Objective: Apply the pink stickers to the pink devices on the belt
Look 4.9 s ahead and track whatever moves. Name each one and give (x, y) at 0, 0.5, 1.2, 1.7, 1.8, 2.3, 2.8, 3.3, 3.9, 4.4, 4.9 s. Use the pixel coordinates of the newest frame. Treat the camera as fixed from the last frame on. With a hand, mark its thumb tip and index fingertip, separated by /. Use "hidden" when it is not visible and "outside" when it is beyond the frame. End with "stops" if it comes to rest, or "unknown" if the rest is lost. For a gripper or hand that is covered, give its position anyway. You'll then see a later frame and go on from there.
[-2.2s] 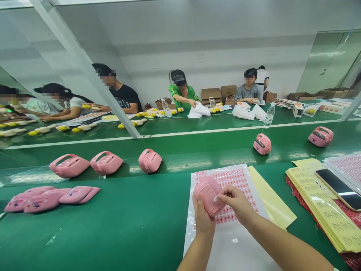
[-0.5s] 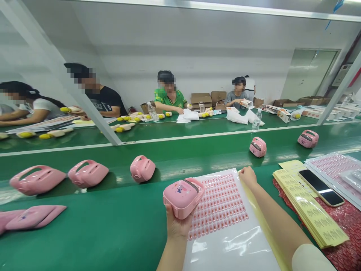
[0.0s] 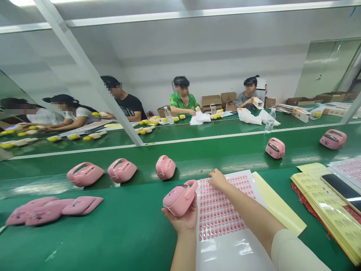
pink toy device with handle: (180, 199) (187, 197) (184, 199) (185, 199) (184, 198) (215, 197) (225, 204) (228, 205) (227, 206) (231, 209) (231, 187)
left hand: (163, 209)/(176, 191) (172, 205)/(185, 189) (173, 205)/(187, 188) (171, 207)/(184, 191) (171, 207)/(183, 191) (222, 209)/(204, 186) (231, 218)/(218, 191) (233, 220)/(221, 193) (233, 220)/(220, 194) (234, 224)/(224, 198) (223, 205)/(213, 191)
right hand: (208, 181)/(206, 178) (197, 188)/(199, 190) (193, 198)/(193, 192) (205, 180)/(203, 178) (206, 179)/(205, 180) (210, 181)/(213, 183) (219, 193)/(222, 195) (223, 195)/(224, 197) (226, 206)/(218, 192) (225, 202)/(219, 182) (234, 171)/(239, 176)

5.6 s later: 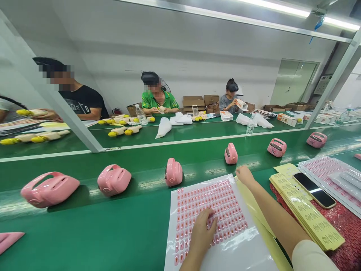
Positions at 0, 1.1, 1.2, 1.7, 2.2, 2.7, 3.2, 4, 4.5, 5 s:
pink toy device with handle: (174, 172) (188, 172) (188, 171) (210, 172) (241, 213) hidden hidden (214, 237) (210, 235) (203, 222)
yellow sticker backing strip: (257, 215) (253, 221) (253, 220) (251, 216) (253, 206) (265, 207) stops
left hand: (214, 219)/(215, 215) (179, 172)/(179, 173) (181, 171)/(180, 172) (200, 178)/(197, 183) (212, 210)/(205, 223) (225, 212)/(225, 214) (197, 205)/(209, 199) (185, 205)/(186, 199) (187, 204)/(182, 199) (176, 206)/(182, 201)
right hand: (236, 171)/(234, 173) (237, 180)/(235, 181) (237, 180)/(234, 181) (234, 176)/(235, 178) (236, 174)/(236, 176) (218, 206)/(221, 204) (231, 187)/(228, 190) (203, 217)/(209, 215) (204, 216)/(209, 216) (215, 203)/(215, 206)

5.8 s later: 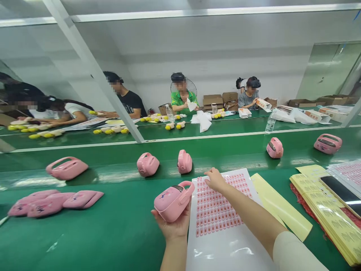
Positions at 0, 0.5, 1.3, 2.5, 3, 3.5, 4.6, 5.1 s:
pink toy device with handle: (174, 201) (173, 202) (173, 204) (178, 199) (214, 205) (221, 208) (226, 211) (243, 153)
left hand: (152, 215)/(168, 191) (160, 210)/(174, 191) (169, 207)/(183, 191) (172, 201)/(177, 191) (224, 219)/(208, 195) (225, 224)/(212, 199) (222, 243)/(210, 197) (200, 197)/(192, 191)
right hand: (206, 180)/(204, 175) (198, 177)/(196, 182) (187, 196)/(189, 199) (200, 168)/(199, 172) (210, 196)/(213, 196) (214, 200)/(215, 202) (226, 191)/(232, 191) (248, 150)/(246, 148)

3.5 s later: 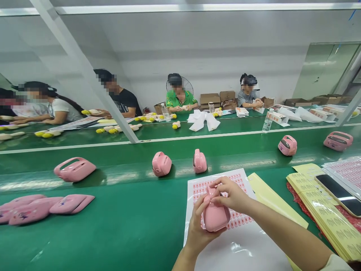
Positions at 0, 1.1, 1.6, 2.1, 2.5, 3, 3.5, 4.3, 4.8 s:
pink toy device with handle: (216, 212) (221, 215) (240, 153) (251, 152) stops
white sheet of pink stickers: (230, 226) (230, 226) (226, 219) (232, 227) (244, 233) (231, 222) (219, 231) (211, 230) (213, 231)
left hand: (222, 225)/(208, 200) (218, 246)/(206, 198) (196, 199)/(188, 192) (192, 194)/(189, 191) (213, 203)/(210, 207) (196, 190)/(200, 189) (182, 203)/(178, 219) (152, 206)/(158, 207) (157, 208)/(158, 210)
right hand: (211, 202)/(212, 204) (222, 192)/(229, 192) (245, 150)/(243, 147) (236, 174)/(235, 177) (231, 177)/(228, 178) (218, 188)/(216, 171) (209, 203)/(204, 171) (246, 171)/(249, 163) (253, 193)/(240, 186)

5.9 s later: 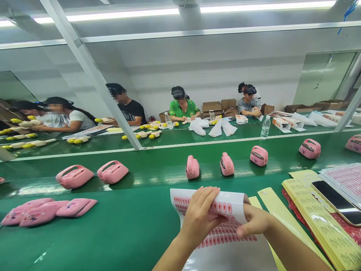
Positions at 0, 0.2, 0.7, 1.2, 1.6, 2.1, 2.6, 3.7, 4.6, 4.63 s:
white sheet of pink stickers: (226, 239) (226, 241) (232, 239) (229, 239) (224, 238) (222, 238) (222, 237) (234, 237) (234, 228) (234, 228)
left hand: (225, 215)/(220, 190) (223, 208)/(222, 193) (226, 207)/(223, 201) (209, 206)/(213, 197) (208, 209)/(210, 192) (198, 207)/(202, 197) (186, 208)/(188, 203) (217, 197)/(222, 190) (215, 204)/(210, 191) (214, 204)/(209, 191)
right hand: (238, 238)/(217, 227) (229, 211)/(228, 223) (227, 211)/(223, 206) (234, 205)/(227, 203) (236, 199)/(231, 200) (238, 193)/(237, 193) (241, 186)/(245, 186) (245, 187)/(240, 179) (237, 197)/(238, 185) (237, 197)/(239, 185)

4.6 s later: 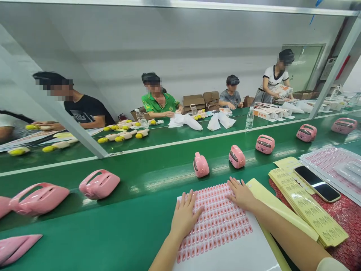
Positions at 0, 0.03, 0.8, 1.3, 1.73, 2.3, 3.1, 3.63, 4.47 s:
pink toy device with handle: (236, 157) (236, 157) (236, 157) (236, 157) (250, 157) (200, 231) (183, 229) (181, 231) hidden
yellow sticker backing strip: (281, 207) (281, 207) (282, 222) (275, 218) (270, 214) (270, 214) (269, 219) (269, 222) (261, 220)
left hand: (203, 206)/(196, 192) (201, 206)/(195, 192) (206, 220)/(201, 202) (220, 229)/(215, 211) (218, 227)/(214, 210) (173, 239)/(194, 212) (156, 234)/(175, 213) (156, 231)/(172, 210) unknown
right hand: (226, 194)/(227, 181) (226, 193)/(227, 180) (259, 191)/(252, 184) (251, 199)/(252, 193) (248, 152)/(248, 152) (219, 204)/(214, 209) (249, 187)/(248, 189) (247, 186)/(248, 188) (244, 191)/(242, 192)

